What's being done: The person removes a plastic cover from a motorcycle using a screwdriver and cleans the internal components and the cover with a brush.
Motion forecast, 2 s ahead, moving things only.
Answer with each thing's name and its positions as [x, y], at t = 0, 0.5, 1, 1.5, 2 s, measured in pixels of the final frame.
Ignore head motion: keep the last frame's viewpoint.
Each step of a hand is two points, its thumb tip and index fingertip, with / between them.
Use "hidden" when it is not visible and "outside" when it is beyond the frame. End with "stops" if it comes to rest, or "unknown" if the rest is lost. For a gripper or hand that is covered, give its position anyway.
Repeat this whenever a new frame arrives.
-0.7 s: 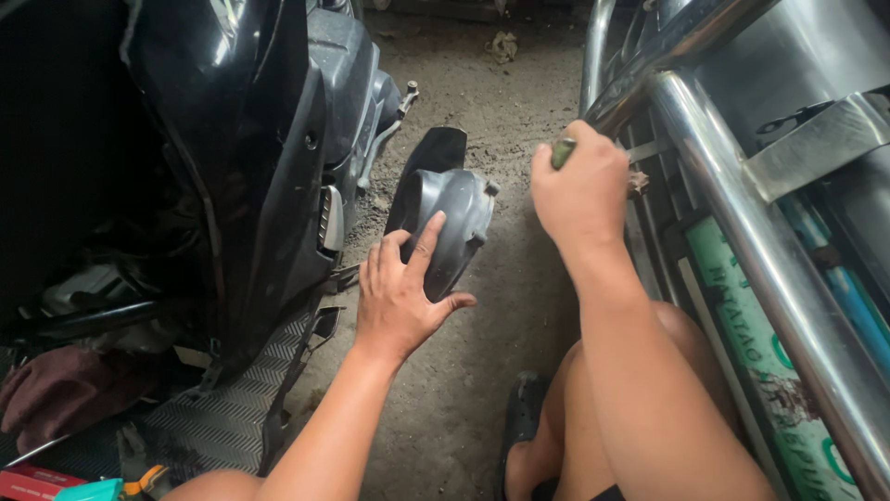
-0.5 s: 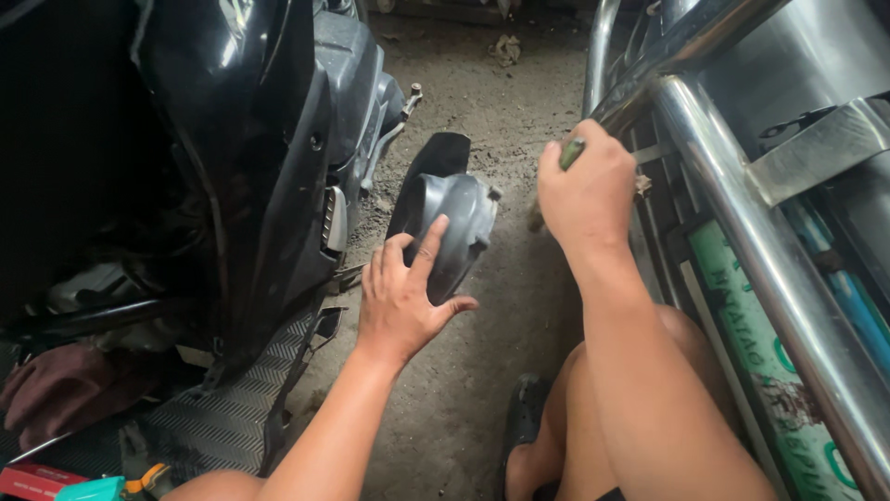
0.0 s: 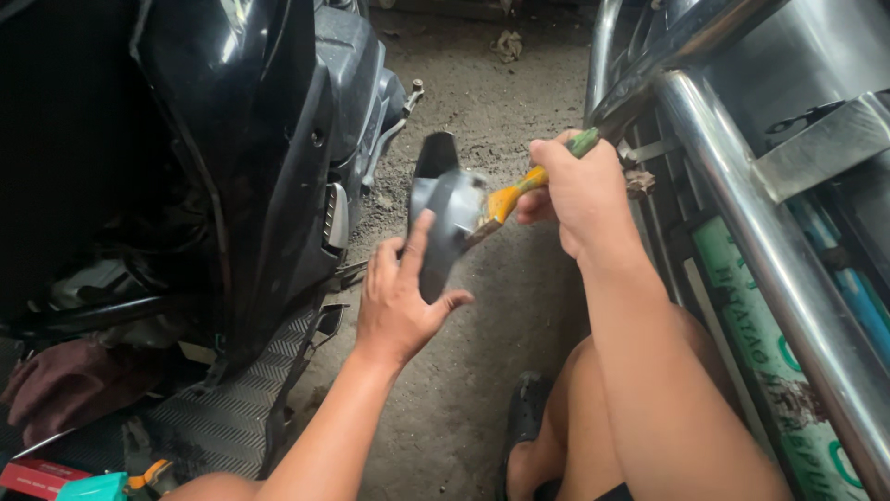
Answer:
gray plastic fan cover: [445, 223] [427, 254] [395, 306] [383, 291] [392, 283]
paintbrush with yellow and green handle: [523, 186] [515, 184] [432, 237] [404, 275] [447, 258]
left hand: [477, 303]/[427, 215] [428, 274]/[380, 213] [325, 287]/[348, 269] [352, 287]/[334, 257] [380, 278]/[337, 241]
right hand: [544, 140]/[551, 156] [518, 143]/[529, 162] [448, 192]/[452, 199] [402, 241]/[416, 246] [448, 244]/[447, 237]

